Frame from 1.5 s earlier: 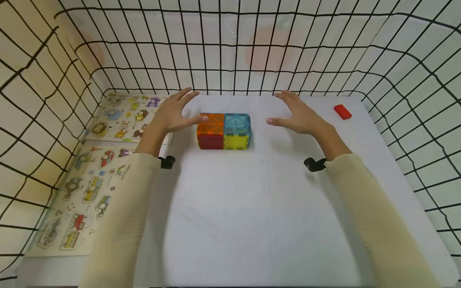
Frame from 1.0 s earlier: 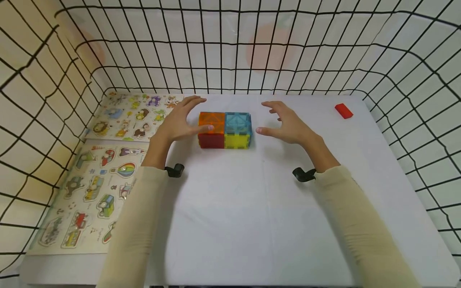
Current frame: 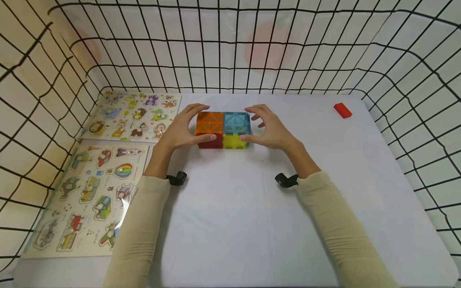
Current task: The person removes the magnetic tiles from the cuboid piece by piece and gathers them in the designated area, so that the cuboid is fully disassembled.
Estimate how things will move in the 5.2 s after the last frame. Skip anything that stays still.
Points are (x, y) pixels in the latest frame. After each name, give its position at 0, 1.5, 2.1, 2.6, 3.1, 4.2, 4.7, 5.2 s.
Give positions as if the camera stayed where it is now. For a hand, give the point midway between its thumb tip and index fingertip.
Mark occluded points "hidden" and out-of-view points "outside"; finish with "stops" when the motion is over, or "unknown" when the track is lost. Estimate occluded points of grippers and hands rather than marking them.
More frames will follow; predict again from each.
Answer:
light blue square magnetic tile: (236, 122) (236, 124) (238, 123) (255, 113) (261, 113) stops
right hand: (246, 124) (239, 125) (242, 125) (258, 115) (265, 116) (267, 117) (270, 118) (262, 123)

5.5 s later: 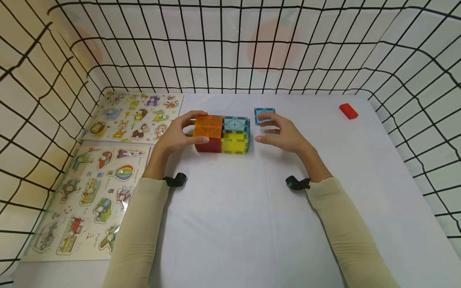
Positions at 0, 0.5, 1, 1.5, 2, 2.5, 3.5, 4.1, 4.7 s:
light blue square magnetic tile: (249, 134) (249, 134) (249, 134) (249, 134) (251, 135) (254, 134) (276, 124) (290, 118) (291, 117)
right hand: (261, 128) (256, 133) (253, 133) (251, 135) (254, 136) (257, 133) (277, 125) (290, 120) (291, 119)

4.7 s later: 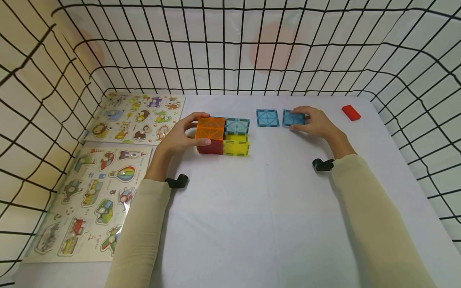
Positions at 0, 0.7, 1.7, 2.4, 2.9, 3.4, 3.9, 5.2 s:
yellow square magnetic tile: (236, 148) (236, 148) (236, 148) (236, 148) (236, 148) (238, 145) (238, 144) (264, 130)
right hand: (293, 120) (296, 119) (268, 128) (255, 137) (250, 140) (246, 142) (245, 144) (271, 127)

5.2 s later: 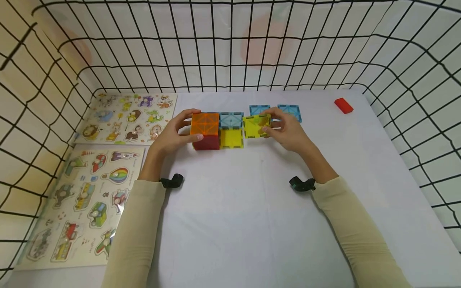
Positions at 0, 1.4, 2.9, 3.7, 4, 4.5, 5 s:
yellow square magnetic tile: (257, 126) (318, 107) (315, 114) stops
right hand: (264, 123) (327, 101) (321, 103) (263, 115) (254, 119) (247, 121) (240, 121)

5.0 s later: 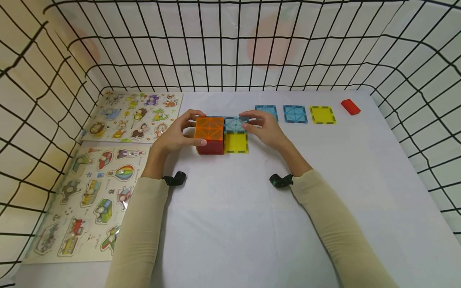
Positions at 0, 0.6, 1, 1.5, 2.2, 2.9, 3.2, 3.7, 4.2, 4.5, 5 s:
light blue square magnetic tile: (237, 125) (237, 124) (241, 121) (252, 123) (266, 129) (270, 133) (270, 135) stops
right hand: (245, 121) (244, 120) (251, 118) (261, 118) (274, 120) (275, 134) (275, 135) (274, 135) (272, 130) (261, 133) (249, 137)

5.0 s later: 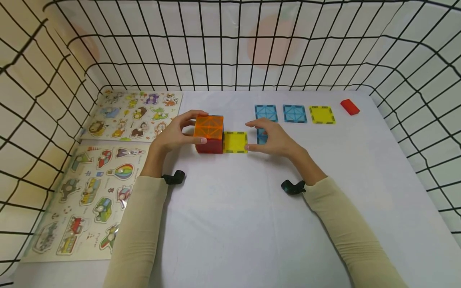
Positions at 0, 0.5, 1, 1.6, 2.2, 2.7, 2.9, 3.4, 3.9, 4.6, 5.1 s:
yellow square magnetic tile: (236, 142) (236, 142) (236, 142) (236, 143) (239, 143) (247, 138) (254, 136) (268, 135) (279, 135) (296, 134) (300, 137)
right hand: (249, 136) (242, 140) (236, 143) (236, 144) (239, 144) (247, 140) (253, 137) (265, 137) (279, 134) (296, 135) (299, 139)

